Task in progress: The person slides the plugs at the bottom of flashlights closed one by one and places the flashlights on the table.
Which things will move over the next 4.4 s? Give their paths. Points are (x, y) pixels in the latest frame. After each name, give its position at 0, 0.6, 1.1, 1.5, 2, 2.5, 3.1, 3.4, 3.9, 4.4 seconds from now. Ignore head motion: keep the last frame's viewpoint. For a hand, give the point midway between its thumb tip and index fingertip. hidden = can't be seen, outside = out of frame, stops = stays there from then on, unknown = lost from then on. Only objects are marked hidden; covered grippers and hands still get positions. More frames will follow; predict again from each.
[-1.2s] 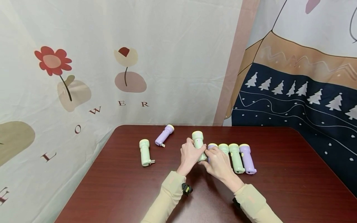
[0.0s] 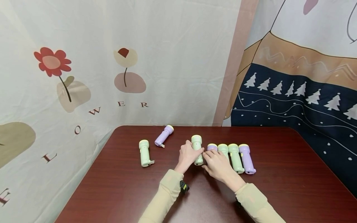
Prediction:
light green flashlight: (197, 150) (201, 155) stops
left hand: (194, 148) (197, 153) (198, 153) (198, 154) (195, 152) (175, 134) (162, 132) (161, 134) stops
right hand: (198, 160) (204, 166) stops

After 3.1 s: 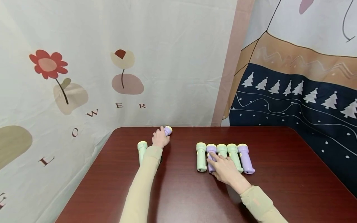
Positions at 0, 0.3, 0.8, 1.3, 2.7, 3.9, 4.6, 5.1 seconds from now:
purple flashlight: (162, 137) (163, 137) (163, 137) (164, 137) (182, 147) (193, 150) stops
left hand: (160, 133) (159, 135) (158, 136) (160, 137) (178, 145) (189, 149) stops
right hand: (205, 167) (205, 167) (205, 167) (205, 167) (198, 161) (192, 163) (193, 164) (194, 165)

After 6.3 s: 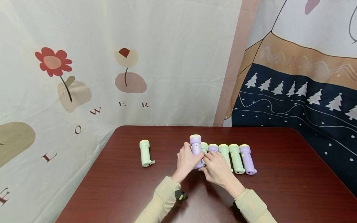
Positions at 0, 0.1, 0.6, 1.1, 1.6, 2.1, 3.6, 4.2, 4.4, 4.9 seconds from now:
purple flashlight: (197, 151) (197, 151) (197, 151) (197, 151) (197, 151) (197, 151) (190, 155) stops

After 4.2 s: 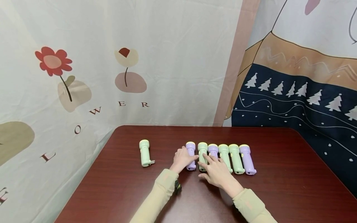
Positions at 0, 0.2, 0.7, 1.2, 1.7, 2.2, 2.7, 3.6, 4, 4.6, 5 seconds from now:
left hand: (187, 154) (187, 155) (187, 155) (183, 153) (161, 143) (146, 144) (141, 148) (140, 151) (140, 153) stops

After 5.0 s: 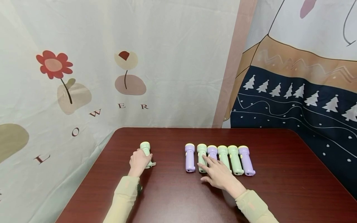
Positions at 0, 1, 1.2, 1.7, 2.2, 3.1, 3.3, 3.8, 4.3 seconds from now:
light green flashlight: (146, 155) (152, 153) (154, 153) (164, 153) (174, 153) (188, 153) (189, 152) stops
left hand: (141, 155) (147, 153) (150, 153) (159, 154) (169, 153) (184, 153) (185, 152) stops
right hand: (195, 172) (195, 170) (195, 168) (195, 165) (196, 163) (192, 162) stops

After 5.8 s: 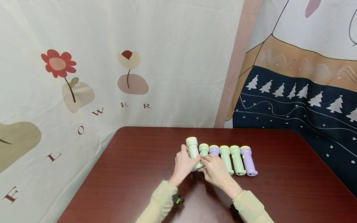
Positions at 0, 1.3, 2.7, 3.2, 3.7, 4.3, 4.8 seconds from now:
light green flashlight: (194, 153) (195, 153) (194, 154) (188, 155) (180, 155) stops
left hand: (191, 154) (191, 154) (191, 156) (183, 155) (177, 156) stops

